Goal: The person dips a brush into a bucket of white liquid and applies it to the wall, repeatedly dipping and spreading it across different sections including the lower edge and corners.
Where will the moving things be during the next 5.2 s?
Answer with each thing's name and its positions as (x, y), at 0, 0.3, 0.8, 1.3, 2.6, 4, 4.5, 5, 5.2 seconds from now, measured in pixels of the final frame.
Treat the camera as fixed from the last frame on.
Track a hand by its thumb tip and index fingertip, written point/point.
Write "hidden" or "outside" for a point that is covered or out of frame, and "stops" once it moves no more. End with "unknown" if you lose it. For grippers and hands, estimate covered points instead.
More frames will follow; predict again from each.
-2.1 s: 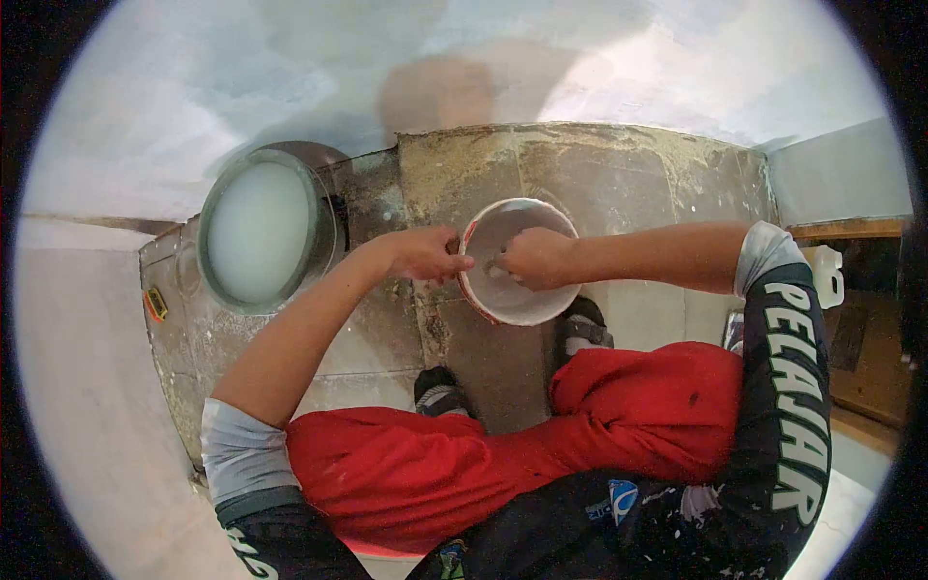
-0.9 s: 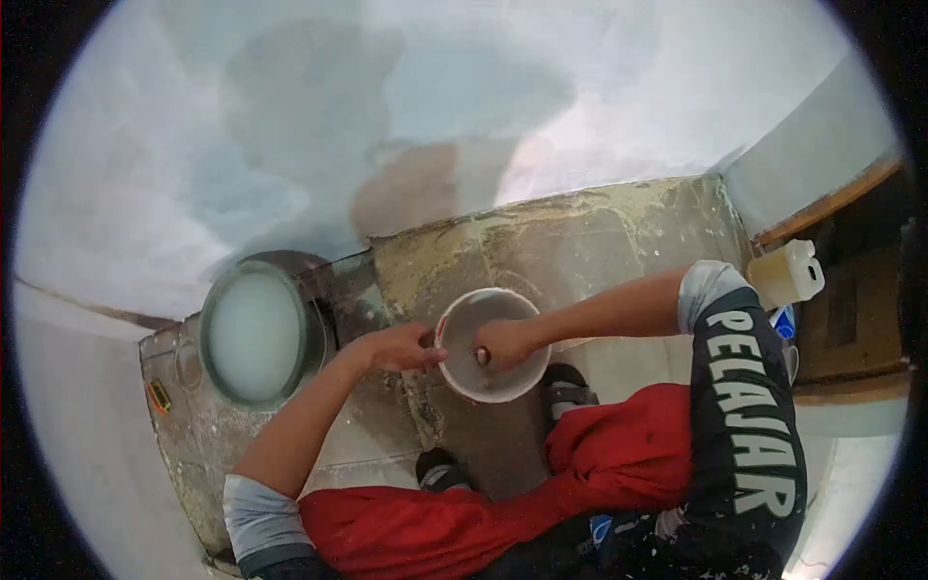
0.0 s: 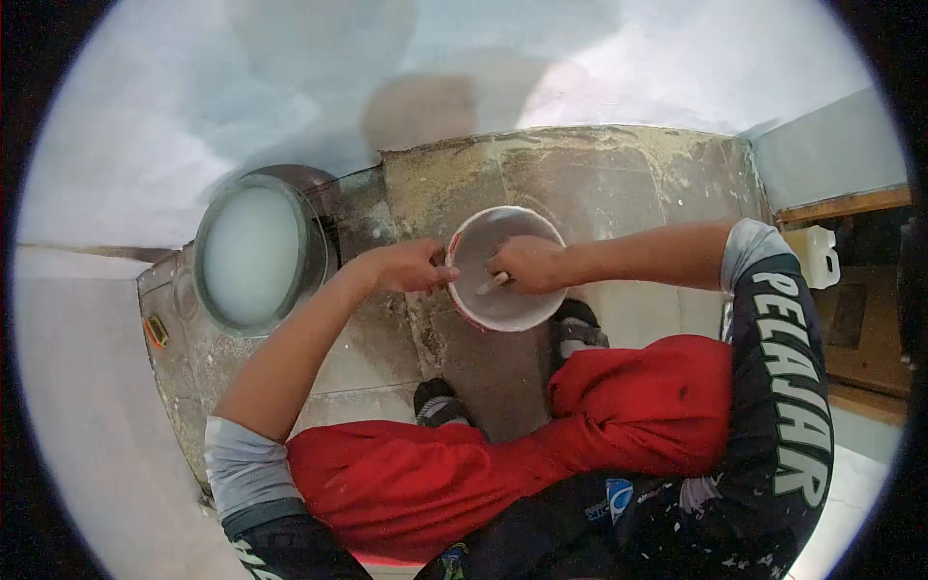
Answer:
white paint bucket with red rim marks: (506, 270) (507, 270) (510, 270) (520, 267) (683, 222) stops
wide white paintbrush: (489, 286) (484, 290) (511, 263) (573, 233) (744, 196) (717, 147) (716, 153) (729, 148) (712, 154)
left hand: (458, 273)/(448, 270) (461, 268)/(447, 270) (459, 272)/(447, 269) (475, 261)/(464, 263) (668, 221)/(648, 223) (674, 220)/(665, 218) (677, 219)/(664, 215) (665, 224)/(654, 217) (673, 222)/(661, 216)
right hand: (507, 284)/(503, 272) (506, 286)/(500, 278) (522, 264)/(527, 248) (616, 213)/(602, 225) (764, 207)/(755, 209) (723, 154)/(720, 153) (722, 160)/(721, 163) (737, 160)/(733, 158) (721, 164)/(717, 163)

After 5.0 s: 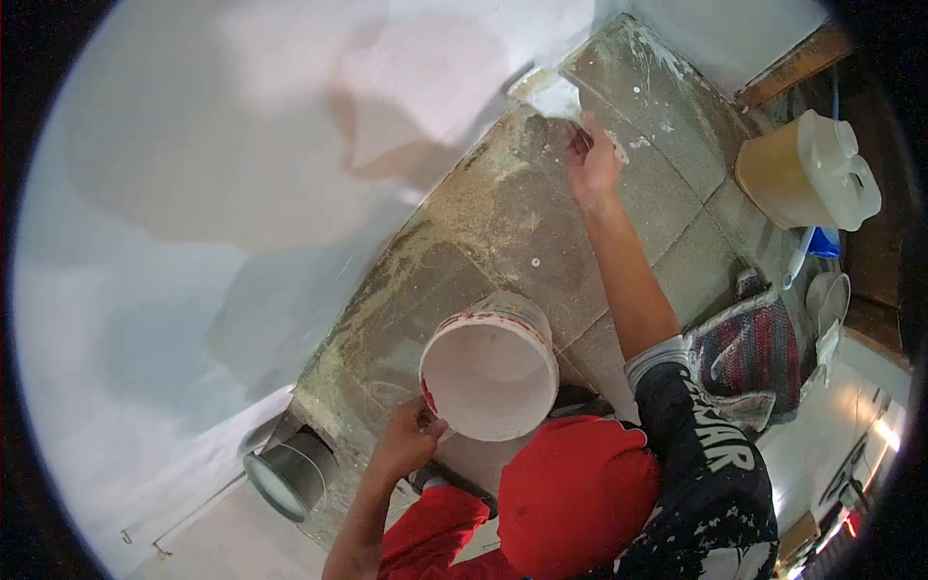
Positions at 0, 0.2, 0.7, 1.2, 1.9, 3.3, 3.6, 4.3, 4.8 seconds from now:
wide white paintbrush: (563, 104) (553, 127) (538, 125) (524, 144) (519, 126) (504, 144) (503, 167) (494, 171) (487, 175)
right hand: (590, 113)/(583, 113) (576, 131)/(572, 132) (558, 129)/(561, 135) (543, 144)/(545, 147) (545, 135)/(540, 135) (530, 156)/(534, 151) (515, 167)/(524, 167) (510, 172)/(518, 172) (515, 181)/(517, 177)

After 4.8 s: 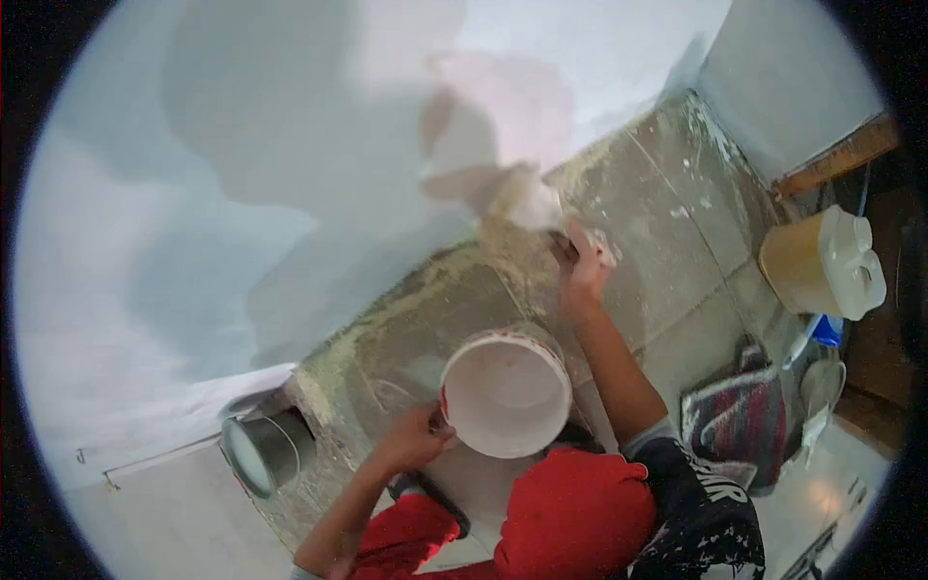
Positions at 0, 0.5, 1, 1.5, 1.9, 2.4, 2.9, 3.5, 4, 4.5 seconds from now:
white paint bucket with red rim marks: (506, 394) (506, 394) (507, 392) (508, 390) (500, 380) (495, 405) (496, 407) (503, 411) (511, 412) (490, 387)
wide white paintbrush: (544, 212) (531, 228) (544, 262) (489, 406) (471, 410) (474, 410) (480, 408) (488, 396) (489, 427) (474, 414)
left hand: (451, 427)/(445, 415) (454, 427)/(443, 421) (431, 448)/(421, 431) (447, 422)/(449, 408) (448, 425)/(450, 410) (443, 447)/(452, 425) (447, 453)/(454, 426) (450, 454)/(450, 421) (459, 455)/(461, 423) (445, 435)/(454, 419)
right hand: (567, 224)/(569, 220) (549, 231)/(545, 232) (591, 240)/(578, 238) (498, 404)/(513, 389) (480, 412)/(479, 398) (495, 418)/(487, 408) (499, 421)/(483, 412) (506, 410)/(494, 399) (503, 437)/(503, 424) (489, 409)/(504, 404)

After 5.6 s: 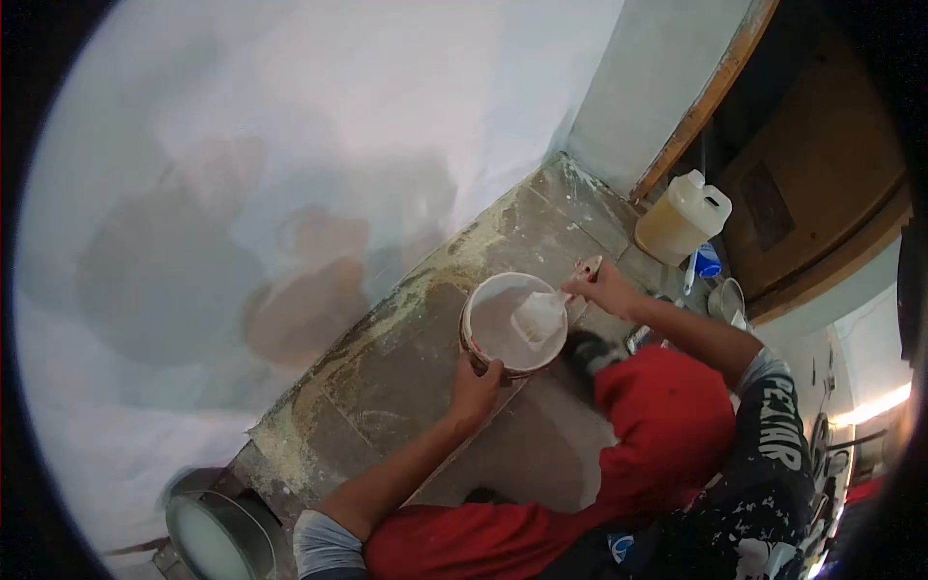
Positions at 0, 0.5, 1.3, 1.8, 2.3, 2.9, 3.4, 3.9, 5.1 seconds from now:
white paint bucket with red rim marks: (513, 325) (539, 285) (568, 230) (573, 222) stops
wide white paintbrush: (550, 307) (581, 259) (601, 192) (581, 159) (564, 172) (569, 164) (571, 161) (576, 155) (551, 180)
left hand: (500, 359)/(489, 351) (517, 310)/(506, 310) (563, 243)/(547, 253) (542, 270)/(524, 277) (468, 347)/(445, 367) (468, 314)/(443, 336) (461, 321)/(440, 342) (464, 317)/(444, 341) (473, 316)/(449, 337)
right hand: (566, 287)/(577, 288) (592, 245)/(595, 247) (613, 181)/(609, 183) (599, 159)/(591, 162) (578, 175)/(574, 177) (585, 170)/(579, 170) (587, 167)/(582, 168) (592, 163)/(586, 163) (565, 185)/(562, 186)

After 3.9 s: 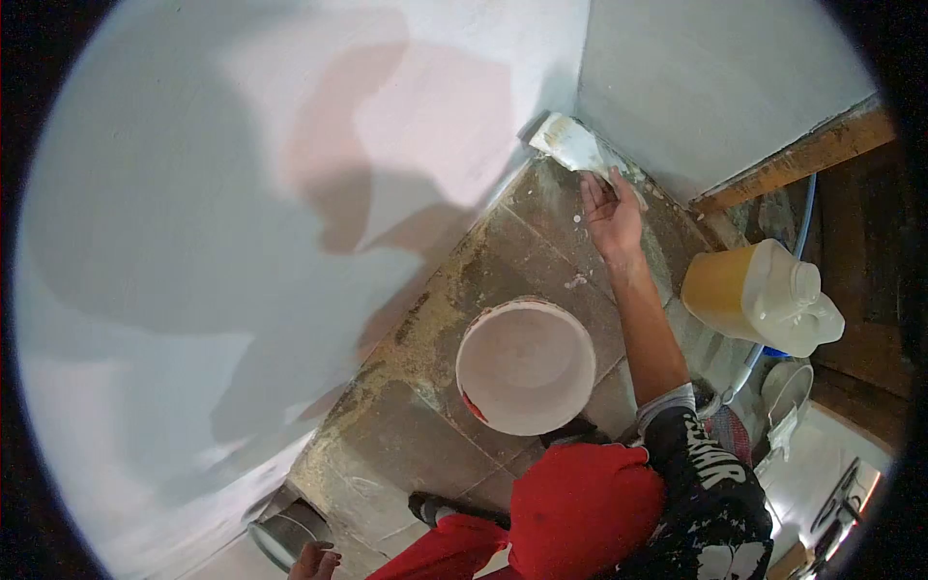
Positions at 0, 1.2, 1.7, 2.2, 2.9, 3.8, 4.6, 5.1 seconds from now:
wide white paintbrush: (583, 152) (538, 205) (538, 208) (539, 202) (570, 157) (597, 139) (599, 107) (586, 208)
left hand: (330, 555)/(331, 549) (333, 559)/(330, 553) (332, 557)/(329, 552) (333, 558)/(329, 550) (333, 563)/(332, 552) (338, 568)/(336, 557) (341, 571)/(338, 559) (472, 439)/(458, 412)
right hand: (613, 170)/(603, 167) (562, 213)/(560, 209) (565, 218)/(560, 213) (567, 212)/(563, 209) (592, 162)/(587, 161) (621, 139)/(618, 140) (626, 118)/(618, 115) (629, 222)/(614, 217)

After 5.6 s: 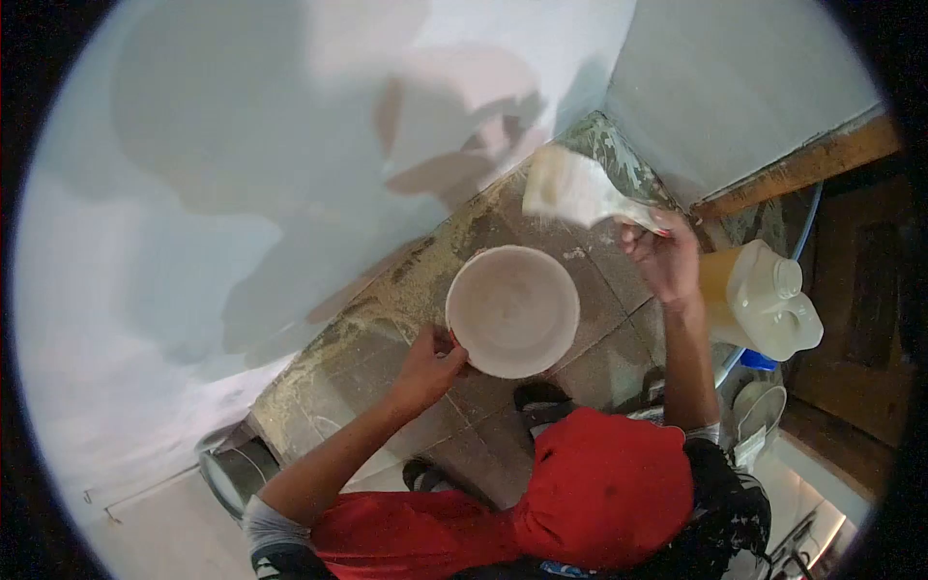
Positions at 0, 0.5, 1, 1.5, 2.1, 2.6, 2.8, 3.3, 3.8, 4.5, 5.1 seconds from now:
white paint bucket with red rim marks: (512, 312) (470, 344) (467, 345) (467, 345) (467, 345) (470, 343) (464, 349) (448, 367) stops
wide white paintbrush: (592, 197) (437, 360) (464, 355) (468, 360) (453, 358) (499, 322) (531, 262) (515, 211) (492, 229) (520, 201) (528, 201)
left hand: (468, 342)/(456, 335) (420, 378)/(412, 365) (415, 390)/(415, 388) (414, 403)/(418, 400) (410, 406)/(416, 400) (425, 380)/(424, 371) (425, 381)/(424, 368) (404, 399)/(409, 380) stops
right hand: (664, 204)/(633, 197) (459, 357)/(460, 336) (487, 349)/(485, 346) (485, 354)/(484, 350) (476, 352)/(480, 345) (541, 309)/(553, 309) (565, 274)/(563, 275) (528, 221)/(533, 230) (505, 241)/(510, 246) (531, 211)/(535, 222) (540, 208)/(543, 223)

